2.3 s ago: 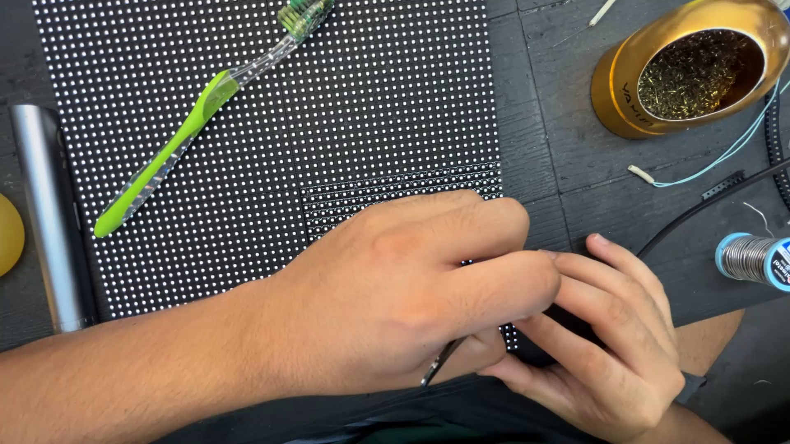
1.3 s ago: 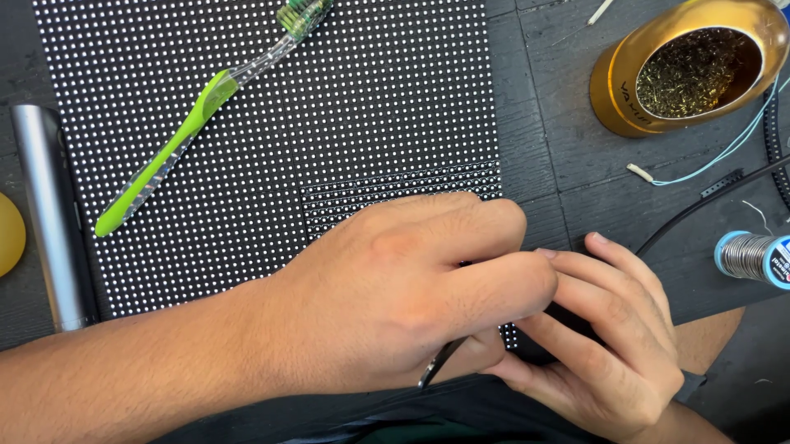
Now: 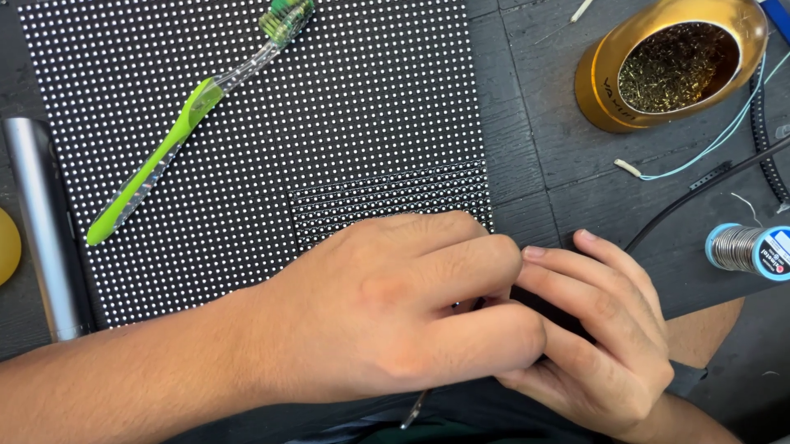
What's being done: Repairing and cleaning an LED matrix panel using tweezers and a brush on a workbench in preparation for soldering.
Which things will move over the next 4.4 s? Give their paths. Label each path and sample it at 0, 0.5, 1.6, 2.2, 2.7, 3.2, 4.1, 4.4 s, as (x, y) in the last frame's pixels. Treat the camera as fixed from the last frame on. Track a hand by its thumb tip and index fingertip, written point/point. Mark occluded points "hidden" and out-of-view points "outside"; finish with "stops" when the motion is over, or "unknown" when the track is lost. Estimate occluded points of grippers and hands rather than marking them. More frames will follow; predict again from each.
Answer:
black tweezers: (417, 406) (464, 301) (478, 285) (487, 286) (486, 288) (491, 290) (485, 290) (482, 292)
left hand: (524, 302)/(490, 330) (532, 295)/(546, 309) (536, 281)/(521, 293) (553, 285)/(524, 301) (550, 288)/(523, 304) (557, 290)/(525, 305) (551, 287)/(522, 306) (546, 287)/(518, 304)
right hand: (494, 363)/(517, 316) (474, 357)/(512, 306) (501, 354)/(536, 300) stops

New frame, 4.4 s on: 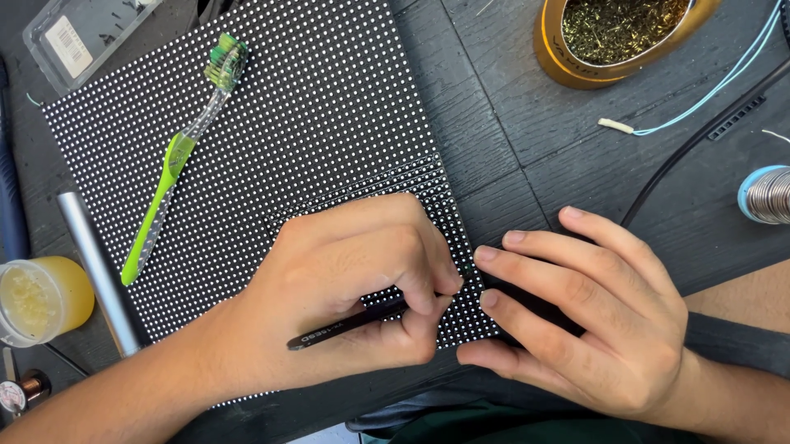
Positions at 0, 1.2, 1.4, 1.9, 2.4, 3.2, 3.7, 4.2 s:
black tweezers: (373, 314) (363, 312) (363, 312) (364, 312) (361, 311) stops
left hand: (446, 301)/(411, 323) (439, 296)/(407, 319) (438, 298)/(406, 324) (434, 293)/(405, 320) (436, 293)/(405, 321) (435, 291)/(409, 312) (433, 288)/(402, 313) (434, 294)/(403, 317)

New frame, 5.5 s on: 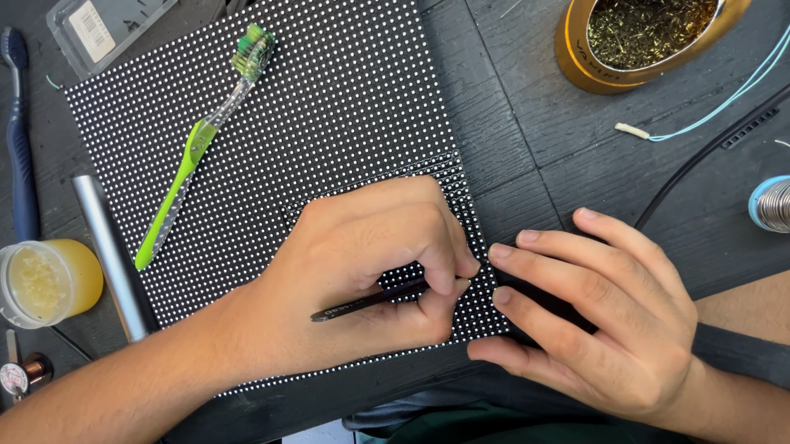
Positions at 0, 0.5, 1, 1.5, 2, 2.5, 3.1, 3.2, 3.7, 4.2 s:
black tweezers: (390, 294) (385, 295) (385, 299) (386, 299) (387, 297) (388, 294) (353, 298) (353, 298) (363, 304) (373, 324)
left hand: (464, 283)/(434, 305) (456, 280)/(430, 301) (452, 283)/(429, 308) (452, 282)/(429, 308) (455, 283)/(432, 303) (463, 279)/(440, 280) (407, 276)/(399, 287) (402, 278)/(392, 285) (398, 299)/(394, 296) (411, 310)/(404, 302)
right hand: (468, 346)/(504, 296) (471, 350)/(502, 299) (472, 348)/(503, 298) (471, 350)/(502, 300) (472, 349)/(504, 301) (472, 352)/(503, 301) (460, 351)/(489, 295) stops

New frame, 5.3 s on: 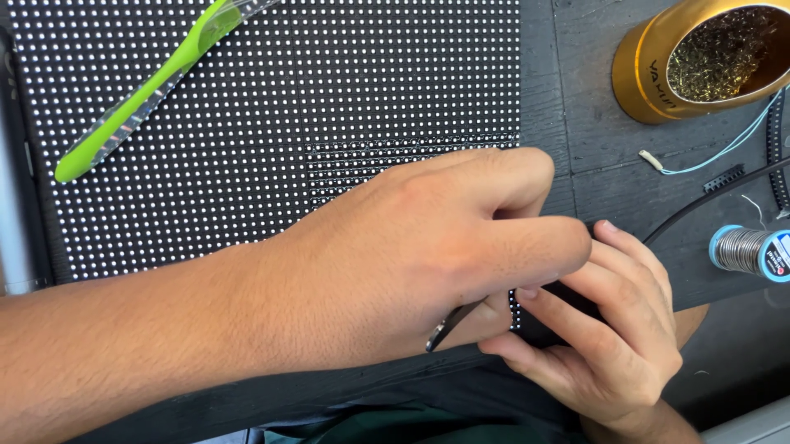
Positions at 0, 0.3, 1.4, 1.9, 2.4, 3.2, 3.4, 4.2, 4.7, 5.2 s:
black tweezers: (458, 316) (459, 315) (438, 379) (443, 351) (445, 335) (454, 339) (452, 332) (459, 315) (488, 279) (677, 132)
left hand: (505, 299)/(508, 280) (505, 287)/(506, 283) (543, 286)/(519, 305) (542, 291)/(527, 299) (511, 275)/(500, 280) (502, 277)/(496, 274) (511, 275)/(506, 271) (528, 291)/(530, 279) (520, 269)/(537, 276) unknown
right hand: (489, 339)/(528, 291) (490, 340)/(528, 292) (492, 336)/(532, 294) (498, 346)/(535, 294) (493, 337)/(532, 288) (495, 328)/(531, 282) (494, 335)/(534, 283) (498, 340)/(536, 290) (502, 349)/(540, 295) (532, 391)/(568, 329)

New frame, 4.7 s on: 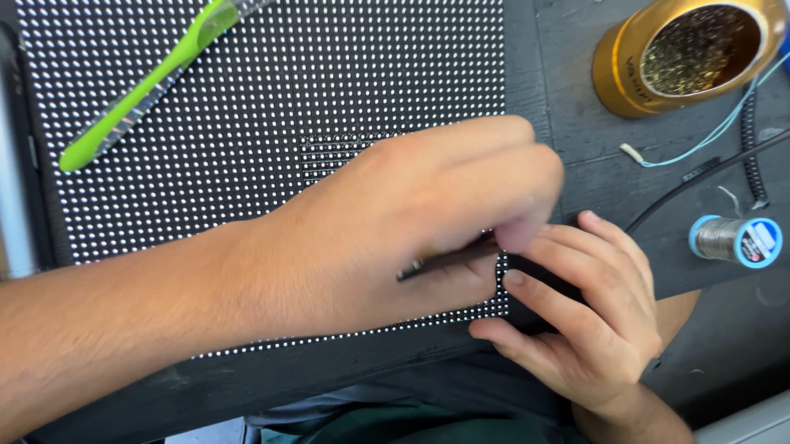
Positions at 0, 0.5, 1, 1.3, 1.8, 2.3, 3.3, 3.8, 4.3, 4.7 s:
black tweezers: (454, 257) (589, 110) (452, 171) (443, 196) stops
green and clear toothbrush: (201, 35) (201, 35) (201, 35) (210, 66) (347, 232) (437, 342) (435, 315) (423, 305) (442, 339) (369, 366)
left hand: (482, 247)/(491, 249) (637, 213)/(608, 174) (414, 237)/(398, 190) (248, 133)/(183, 107) (234, 298)/(301, 257) (485, 337)/(365, 352) (478, 311)/(368, 330) (479, 317)/(359, 306) (482, 322)/(359, 303) (422, 357)/(293, 370)
right hand: (479, 332)/(513, 280) (502, 367)/(535, 308) (537, 430)/(563, 396) outside outside outside outside outside outside outside

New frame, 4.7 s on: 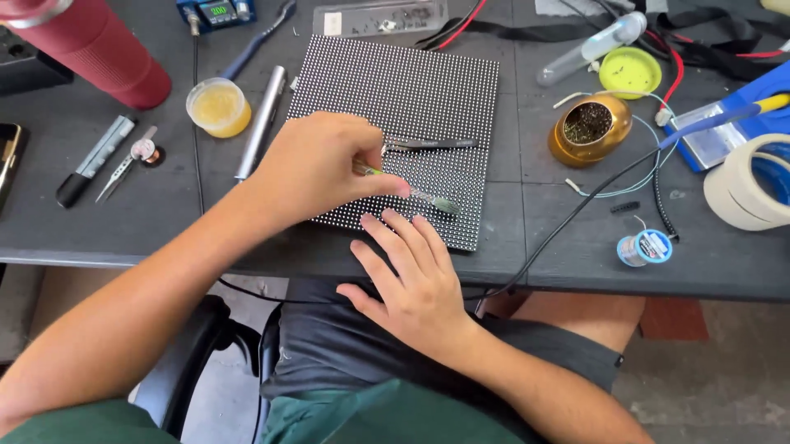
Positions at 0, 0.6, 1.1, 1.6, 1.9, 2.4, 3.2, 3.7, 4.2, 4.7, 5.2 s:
green and clear toothbrush: (388, 181) (367, 158) (387, 186) (402, 192) (414, 161) (408, 132) (405, 177) (421, 182) (390, 149) (383, 182) (383, 182)
left hand: (411, 194)/(359, 174) (387, 171)/(339, 161) (403, 184)/(354, 171) (421, 189)/(369, 174) (435, 169)/(382, 154) (439, 167)/(385, 146) (421, 178)/(374, 161) (446, 193)/(400, 168) (368, 164)/(366, 153) outside outside
right hand: (337, 282)/(358, 245) (338, 279)/(357, 249) (340, 278)/(359, 250) (341, 277)/(360, 253) (344, 275)/(362, 251) (346, 278)/(362, 251) (340, 278)/(359, 253) (342, 281)/(359, 253) (322, 290)/(335, 262) (305, 304)/(322, 274) (289, 309)/(309, 280)

